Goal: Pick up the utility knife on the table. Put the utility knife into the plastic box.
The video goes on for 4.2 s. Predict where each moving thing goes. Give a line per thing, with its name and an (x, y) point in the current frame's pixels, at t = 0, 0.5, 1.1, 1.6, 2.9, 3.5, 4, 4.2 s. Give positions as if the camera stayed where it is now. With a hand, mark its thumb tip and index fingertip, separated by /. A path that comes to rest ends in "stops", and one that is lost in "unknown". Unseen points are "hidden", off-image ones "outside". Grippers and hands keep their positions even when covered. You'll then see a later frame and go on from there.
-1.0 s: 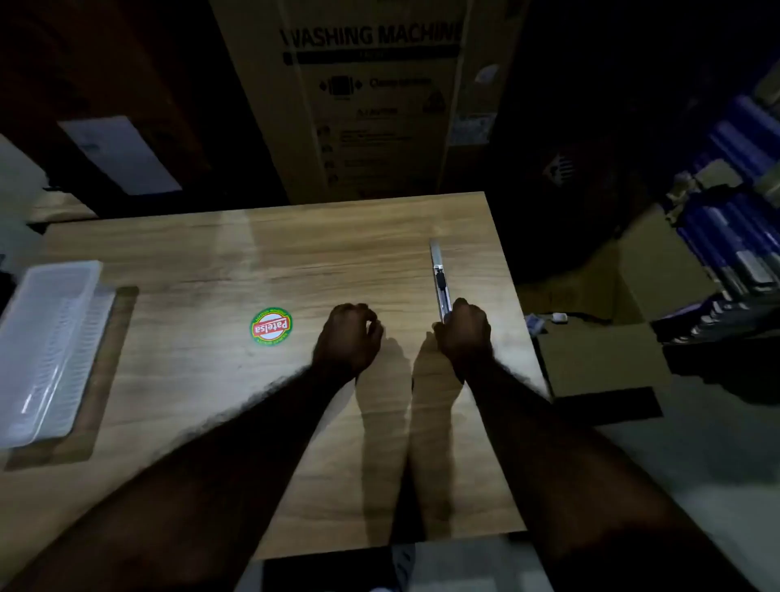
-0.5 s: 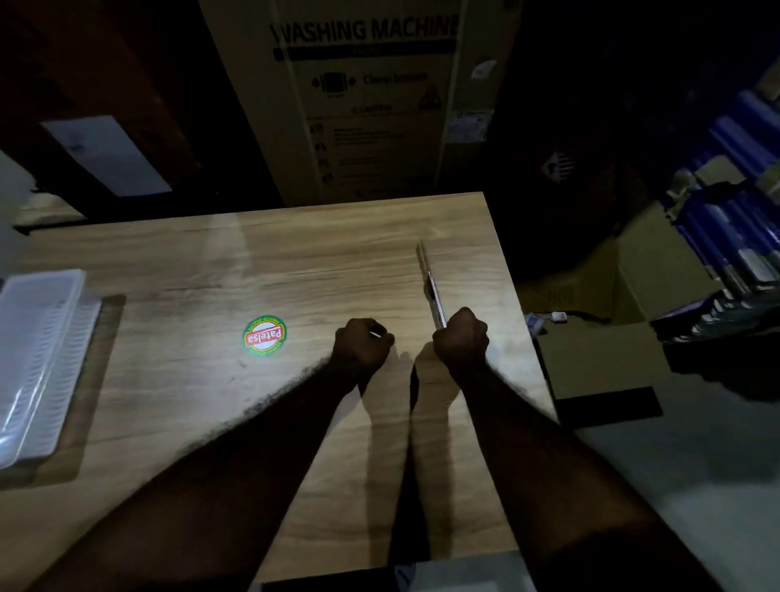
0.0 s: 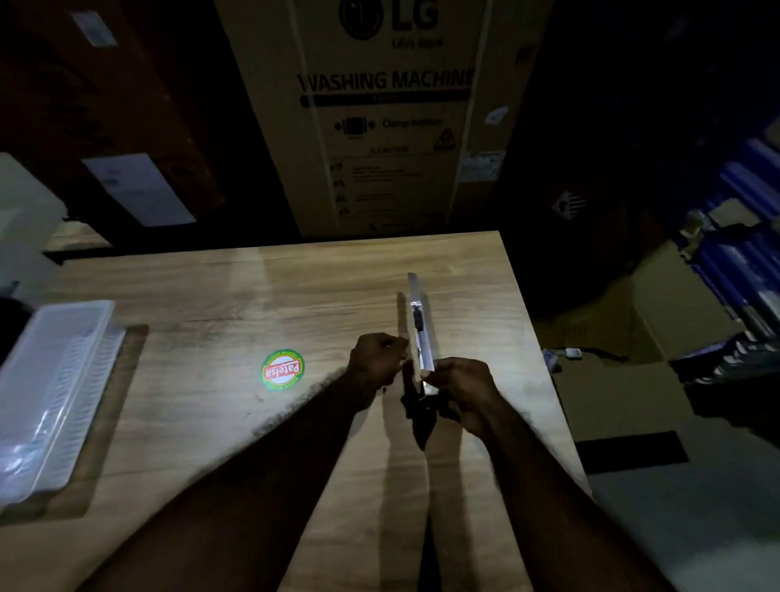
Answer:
silver utility knife: (422, 332) (386, 338) (385, 351) (385, 356) (47, 439) (2, 447) (14, 441) (15, 442)
clear plastic box with hinged lid: (51, 397) (51, 397) (51, 397) (51, 397) (51, 397) (63, 388) (64, 387) (50, 391)
left hand: (408, 338)/(410, 355) (392, 336)/(391, 332) (392, 363)/(392, 337) (394, 359)/(390, 351) (81, 426)/(96, 420) (34, 459)/outside (28, 445)/outside outside
right hand: (419, 379)/(426, 378) (396, 385)/(396, 375) (393, 380)/(389, 375) (389, 381)/(392, 384) (106, 459)/(99, 450) (39, 473)/(46, 460) (55, 466)/(51, 455) (54, 467)/(51, 455)

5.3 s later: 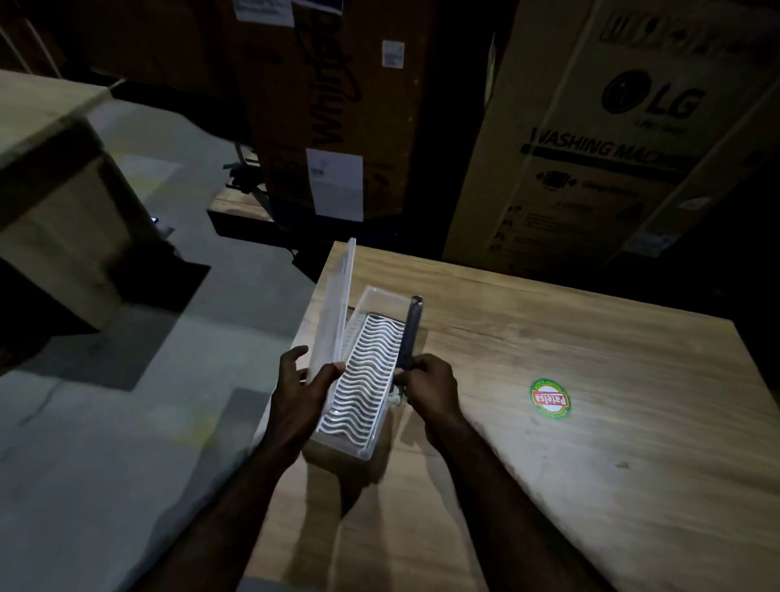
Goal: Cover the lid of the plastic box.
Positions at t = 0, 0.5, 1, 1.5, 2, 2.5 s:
silver utility knife: (406, 348) (375, 357) (383, 368) (401, 366) (401, 378) (401, 378)
clear plastic box with hinged lid: (358, 366) (369, 368) (376, 367) (381, 368) (382, 370) (394, 361)
left hand: (347, 363)/(318, 346) (352, 369)/(328, 354) (352, 368)/(328, 353) (359, 373)/(336, 360) (393, 396)/(348, 361) (422, 424)/(369, 376)
right hand: (393, 380)/(393, 375) (380, 379)/(382, 361) (375, 388)/(377, 384) (392, 386)/(390, 384) (423, 364)/(424, 361) (429, 360)/(422, 363)

